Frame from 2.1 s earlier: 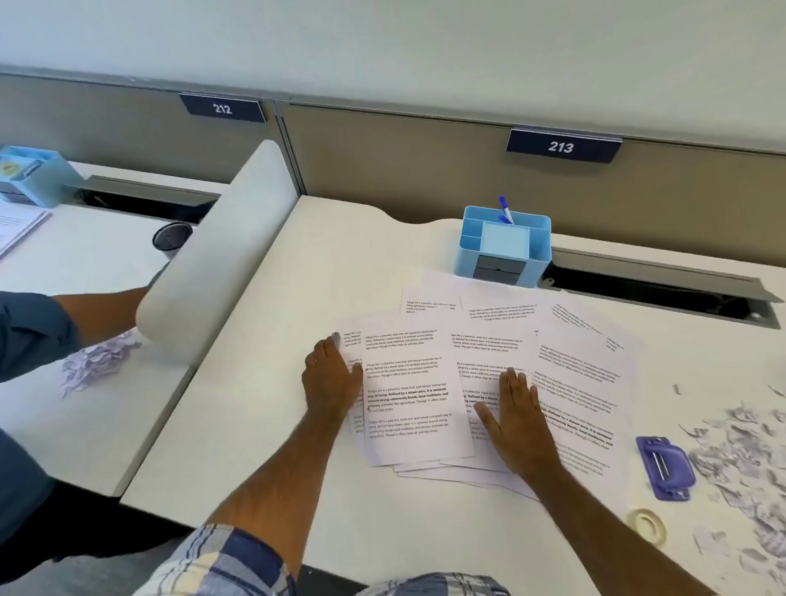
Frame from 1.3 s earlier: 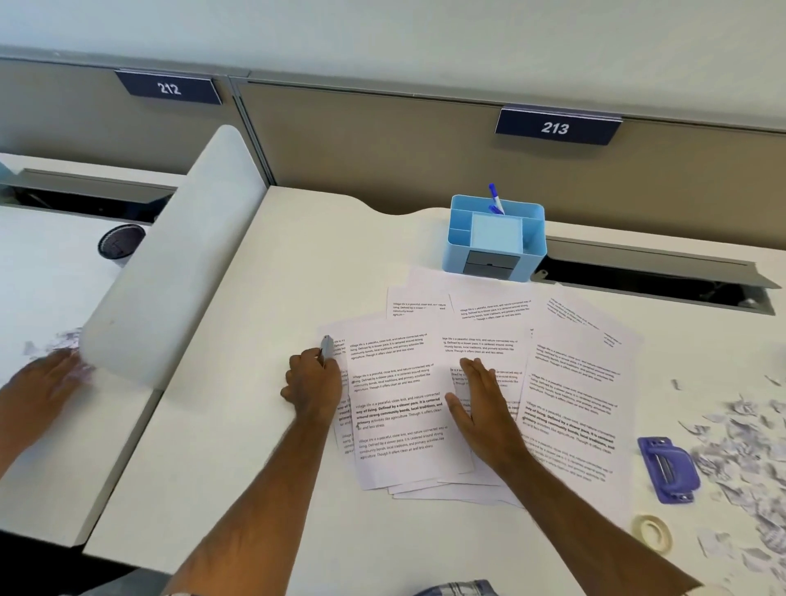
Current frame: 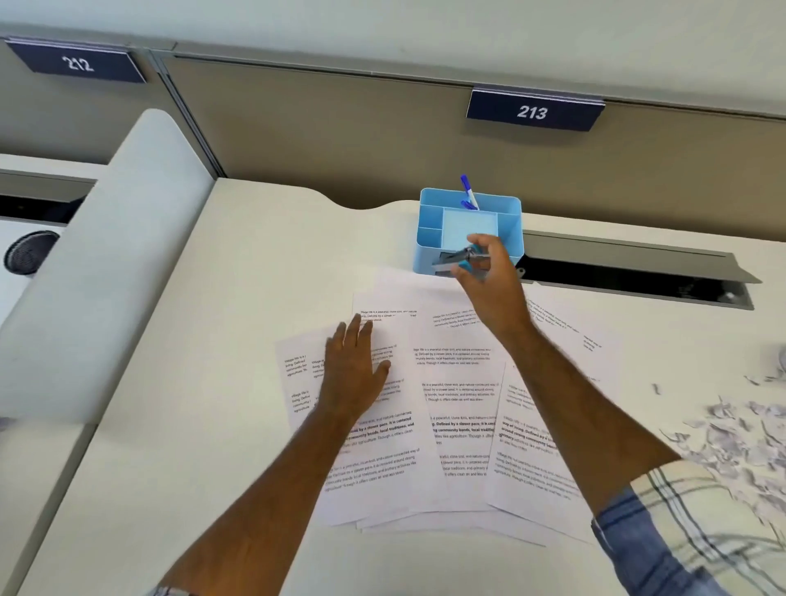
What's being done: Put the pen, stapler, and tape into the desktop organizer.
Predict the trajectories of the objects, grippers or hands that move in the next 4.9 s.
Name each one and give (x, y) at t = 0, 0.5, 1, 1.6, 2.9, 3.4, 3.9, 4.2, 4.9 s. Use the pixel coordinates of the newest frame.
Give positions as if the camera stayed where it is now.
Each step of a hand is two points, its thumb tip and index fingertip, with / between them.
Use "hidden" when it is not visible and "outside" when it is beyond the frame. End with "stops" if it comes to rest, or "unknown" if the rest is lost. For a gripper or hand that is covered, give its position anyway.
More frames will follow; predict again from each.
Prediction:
small blue and silver stapler: (459, 258) (441, 226) (427, 237) stops
purple hole punch: (650, 482) (650, 482) (650, 482) (650, 482) (641, 476) (648, 461) (617, 358) (581, 289) (523, 240)
left hand: (386, 360)/(365, 321) (381, 361)/(360, 324) (380, 361)/(360, 325) (396, 380)/(373, 340) (532, 464)/(505, 412) (525, 442)/(501, 395) (500, 399)/(477, 357) (482, 383)/(458, 343) (470, 379)/(445, 341)
right hand: (452, 265)/(472, 238) (431, 240)/(442, 216) (436, 254)/(443, 228) (479, 367)/(484, 353) (657, 480)/(661, 485) (652, 461)/(663, 476) (622, 357)/(633, 351) (589, 285)/(597, 275) (522, 227)/(540, 218)

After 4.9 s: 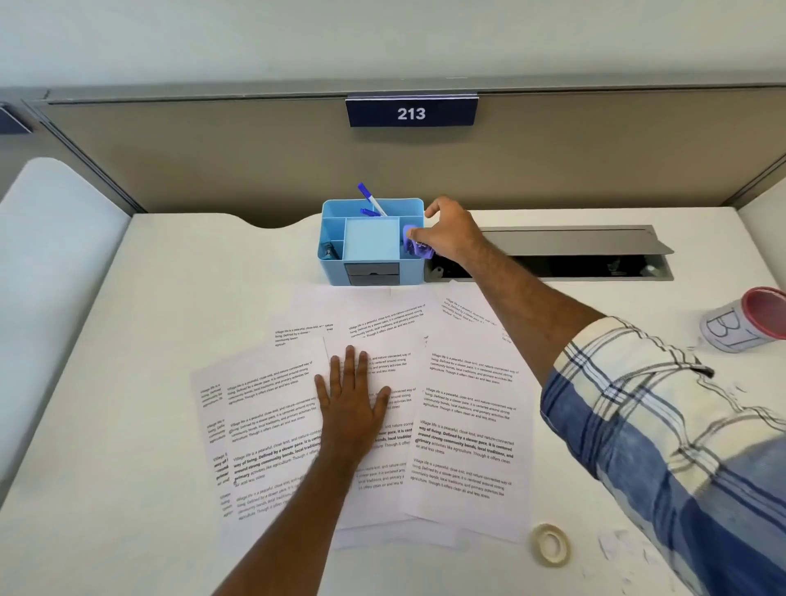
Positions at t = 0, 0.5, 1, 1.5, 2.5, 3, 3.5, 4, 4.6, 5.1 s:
roll of tape: (550, 544) (550, 544) (550, 544) (550, 544) (550, 540) (528, 486) (477, 404) (409, 290) (379, 235) (369, 235)
left hand: (384, 387)/(360, 352) (384, 388)/(359, 353) (384, 382)/(360, 352) (407, 411)/(384, 367) (452, 522)/(426, 456) (436, 507)/(409, 439) (387, 452)/(366, 406) (353, 414)/(332, 375) (350, 409)/(335, 375) (347, 405)/(331, 367)
right hand: (412, 230)/(430, 219) (414, 243)/(424, 238) (435, 287)/(449, 273) (504, 402)/(509, 388) (543, 575)/(550, 529) (523, 517)/(535, 472) (467, 427)/(478, 387) (405, 311)/(411, 277) (375, 247)/(381, 221) (364, 247)/(369, 222)

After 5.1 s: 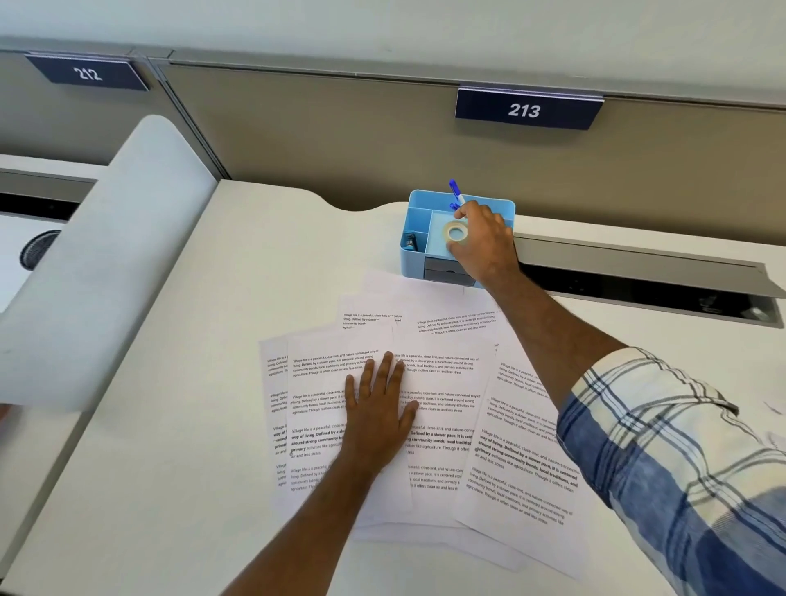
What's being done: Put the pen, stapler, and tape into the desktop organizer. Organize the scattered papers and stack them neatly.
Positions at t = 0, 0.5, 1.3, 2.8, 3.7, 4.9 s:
printed paper sheet: (526, 465) (526, 465) (526, 465) (528, 462) (496, 492) (477, 504)
printed paper sheet: (329, 430) (329, 430) (329, 430) (329, 430) (329, 430) (346, 423)
left hand: (411, 400)/(397, 359) (414, 407)/(398, 359) (424, 491)/(404, 434) (524, 481)/(486, 449) (453, 501)/(442, 474) (338, 477)/(289, 457)
right hand: (451, 244)/(460, 218) (470, 335)/(478, 319) (533, 492)/(548, 461) (558, 558)/(579, 496) (543, 534)/(540, 509) (522, 531)/(520, 517)

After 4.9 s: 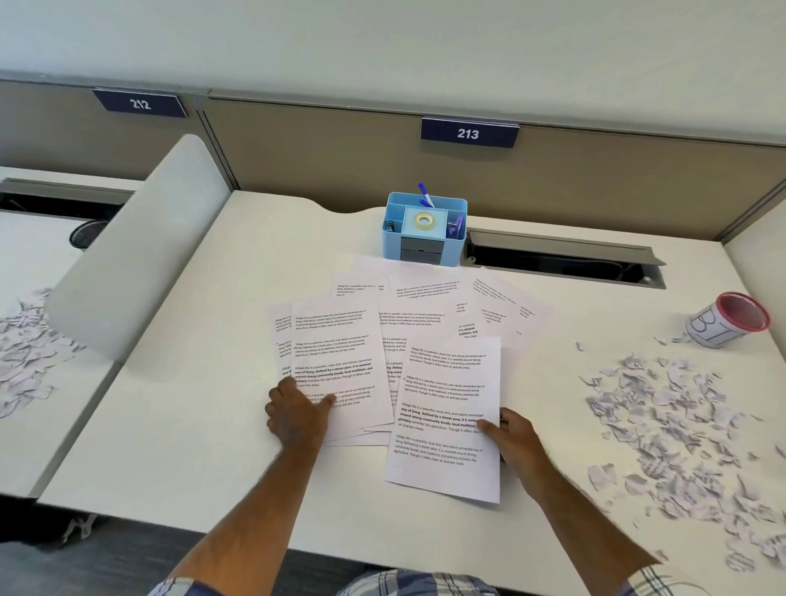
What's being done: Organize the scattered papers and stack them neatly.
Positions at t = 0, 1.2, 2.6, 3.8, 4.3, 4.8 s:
printed paper sheet: (446, 415) (485, 387) (482, 366) (530, 409) (530, 402) (545, 375)
printed paper sheet: (340, 365) (420, 374) (478, 366) (528, 409) (528, 402) hidden
printed paper sheet: (408, 342) (408, 342) (408, 342) (420, 366) (432, 352) (478, 359)
left hand: (335, 400)/(295, 387) (398, 408)/(385, 387) (454, 375)/(443, 356) (414, 392)/(375, 369) (419, 368)/(398, 347) (455, 381)/(423, 349)
right hand: (479, 423)/(478, 415) (485, 403)/(477, 388) (507, 385)/(514, 367) (563, 428)/(568, 409) (563, 420)/(568, 400) (528, 391)/(532, 372)

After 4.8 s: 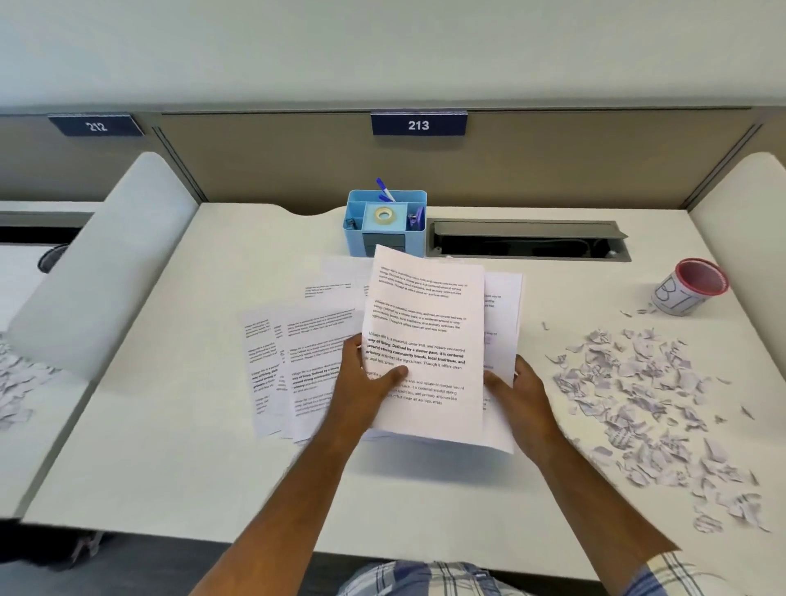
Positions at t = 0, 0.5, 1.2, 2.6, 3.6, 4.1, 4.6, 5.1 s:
printed paper sheet: (500, 356) (459, 342) (380, 358) (455, 361) (453, 358) (448, 355) (476, 337) (437, 317)
printed paper sheet: (424, 347) (397, 359) (368, 359) (455, 359) (454, 356) (449, 354) hidden hidden
thin bunch of printed sheets: (319, 366) (319, 366) (319, 366) (332, 363) (327, 350) (320, 319) (397, 338) (435, 324)
left hand: (405, 369)/(374, 341) (363, 379)/(358, 361) (347, 375)/(349, 353) (331, 388)/(285, 378) (287, 370)/(283, 366) (275, 344)/(274, 334) (351, 354)/(349, 342) (386, 347)/(389, 328)
right hand: (482, 374)/(486, 354) (458, 353)/(452, 342) (407, 377)/(416, 354) (479, 373)/(482, 359) (477, 369)/(479, 353) (478, 362)/(475, 345) (478, 349)/(459, 329) (473, 329)/(479, 312)

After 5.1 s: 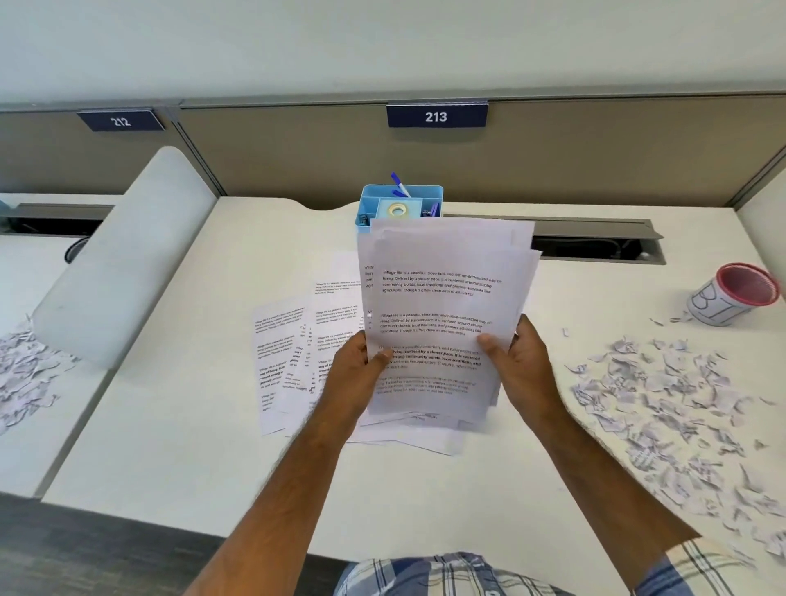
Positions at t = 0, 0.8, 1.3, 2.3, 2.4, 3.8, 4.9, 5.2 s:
printed paper sheet: (445, 322) (444, 351) (449, 350) (452, 359) (457, 360) (470, 378) (472, 376) (460, 372)
thin bunch of printed sheets: (442, 329) (444, 351) (449, 350) (451, 359) (456, 359) (465, 376) (469, 375) (457, 371)
loose bunch of printed sheets: (390, 301) (390, 301) (390, 301) (390, 301) (390, 301) (317, 300) (271, 287) (205, 290)
left hand: (389, 352)/(393, 331) (416, 344)/(404, 321) (426, 348)/(417, 329) (354, 344)/(344, 339) (359, 352)/(340, 345) (389, 360)/(354, 331) (328, 339)/(322, 331) (301, 341)/(309, 324)
right hand: (482, 336)/(490, 318) (478, 345)/(495, 309) (481, 356)/(493, 326) (477, 371)/(485, 358) (482, 371)/(490, 358) (493, 393)/(503, 379) (496, 389)/(504, 378) (484, 383)/(489, 374)

